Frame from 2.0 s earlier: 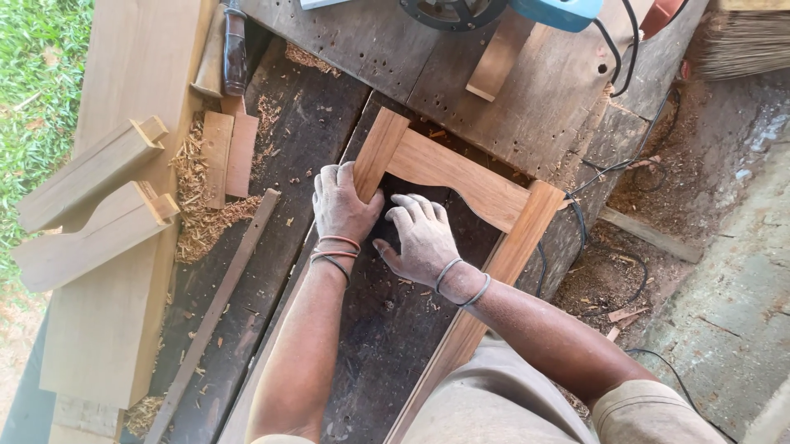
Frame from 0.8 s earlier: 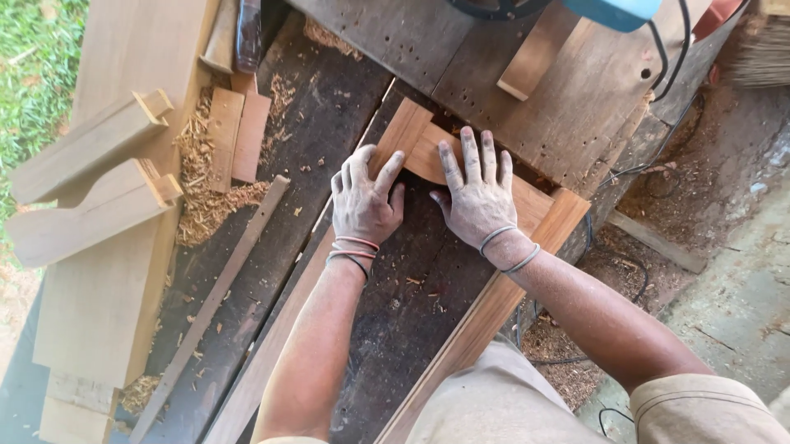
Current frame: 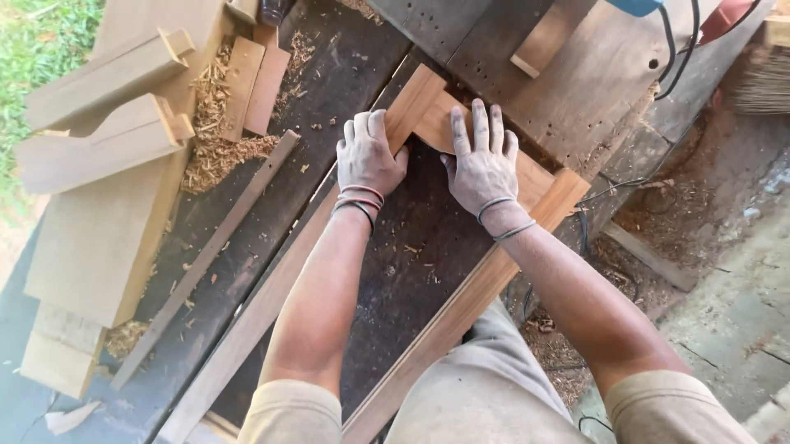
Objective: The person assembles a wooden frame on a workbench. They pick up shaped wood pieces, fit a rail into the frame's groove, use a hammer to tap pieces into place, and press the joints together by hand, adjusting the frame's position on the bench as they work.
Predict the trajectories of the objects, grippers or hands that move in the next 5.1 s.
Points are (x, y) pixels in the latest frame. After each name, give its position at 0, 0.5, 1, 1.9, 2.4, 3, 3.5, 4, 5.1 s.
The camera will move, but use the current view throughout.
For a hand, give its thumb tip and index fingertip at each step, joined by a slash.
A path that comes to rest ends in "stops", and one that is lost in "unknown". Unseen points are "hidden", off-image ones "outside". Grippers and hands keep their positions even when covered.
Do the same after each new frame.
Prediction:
wooden frame with curved rail: (389, 269) (376, 274) (367, 296) (452, 209) (465, 206) (462, 215) (457, 217) (457, 219) (421, 228)
left hand: (402, 147)/(380, 107) (405, 157)/(384, 115) (405, 159)/(382, 116) (385, 167)/(366, 114) (382, 173)/(362, 118) (381, 177)/(360, 126) (384, 174)/(366, 123) (385, 175)/(367, 125) (376, 166)/(359, 124)
right hand: (446, 157)/(456, 104) (466, 155)/(484, 104) (463, 115)/(443, 103) (473, 145)/(454, 113) (444, 183)/(414, 152) (448, 177)/(430, 124) (449, 169)/(431, 124) (449, 166)/(430, 121) (462, 153)/(437, 119)

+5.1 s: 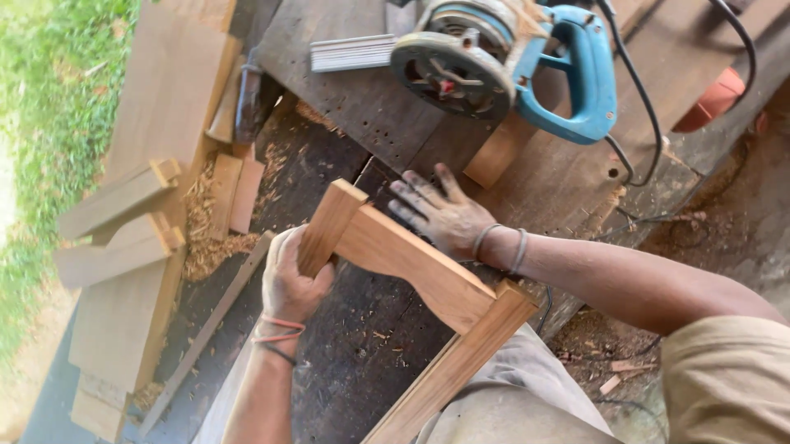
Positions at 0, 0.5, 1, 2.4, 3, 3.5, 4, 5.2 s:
wooden frame with curved rail: (364, 323) (385, 326) (364, 340) (302, 397) (313, 399) (313, 394) (312, 384) (325, 357)
left hand: (325, 261)/(306, 228) (342, 268)/(323, 233) (345, 255)/(324, 222) (373, 256)/(352, 229) (372, 253)/(348, 225) (390, 247)/(345, 213) (374, 239)/(352, 206) (375, 228)/(350, 194)
right hand: (421, 234)/(395, 202) (425, 242)/(392, 212) (425, 229)/(393, 203) (475, 290)/(467, 238) (477, 298)/(475, 235) (463, 295)/(477, 236) (458, 289)/(471, 230) (497, 307)/(518, 247)

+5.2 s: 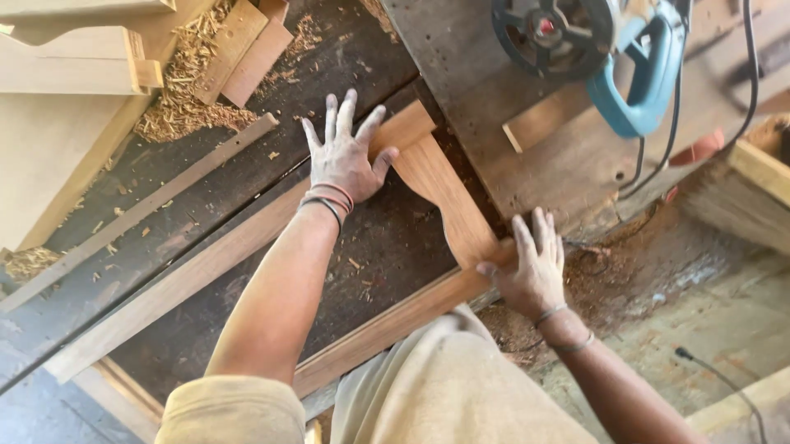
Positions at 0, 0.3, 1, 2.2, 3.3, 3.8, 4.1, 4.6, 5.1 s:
wooden frame with curved rail: (296, 271) (300, 260) (313, 283) (270, 316) (259, 328) (184, 352) (126, 373) (122, 373) (143, 367)
left hand: (395, 151)/(380, 107) (369, 133)/(350, 91) (436, 299)/(424, 246) (243, 424)/outside (203, 426)/(159, 419) (156, 383)/(86, 358) (155, 382)/(88, 360) (136, 361)/(91, 351) (118, 344)/(48, 333)
right hand: (482, 263)/(520, 212) (496, 246)/(548, 212) (550, 217)/(580, 198) (361, 300)/(364, 250) (323, 310)/(329, 262) (96, 292)/(66, 265) (91, 295)/(71, 280) (85, 290)/(77, 281) (199, 374)/(178, 337)

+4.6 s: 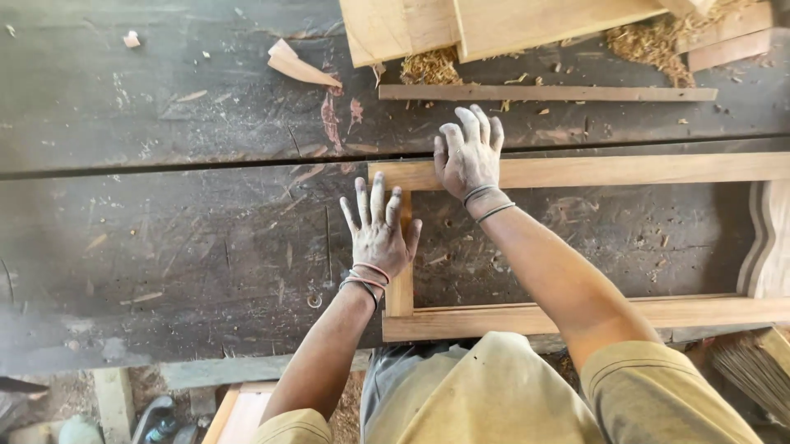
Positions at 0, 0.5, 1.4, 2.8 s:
wooden frame with curved rail: (586, 244) (601, 253) (645, 301) outside
left hand: (417, 223)/(395, 188) (420, 199)/(396, 148) (457, 175)/(445, 137) outside
right hand: (441, 137)/(443, 126) (478, 272)/(502, 233) (528, 338)/(565, 316) (757, 387)/(708, 337)

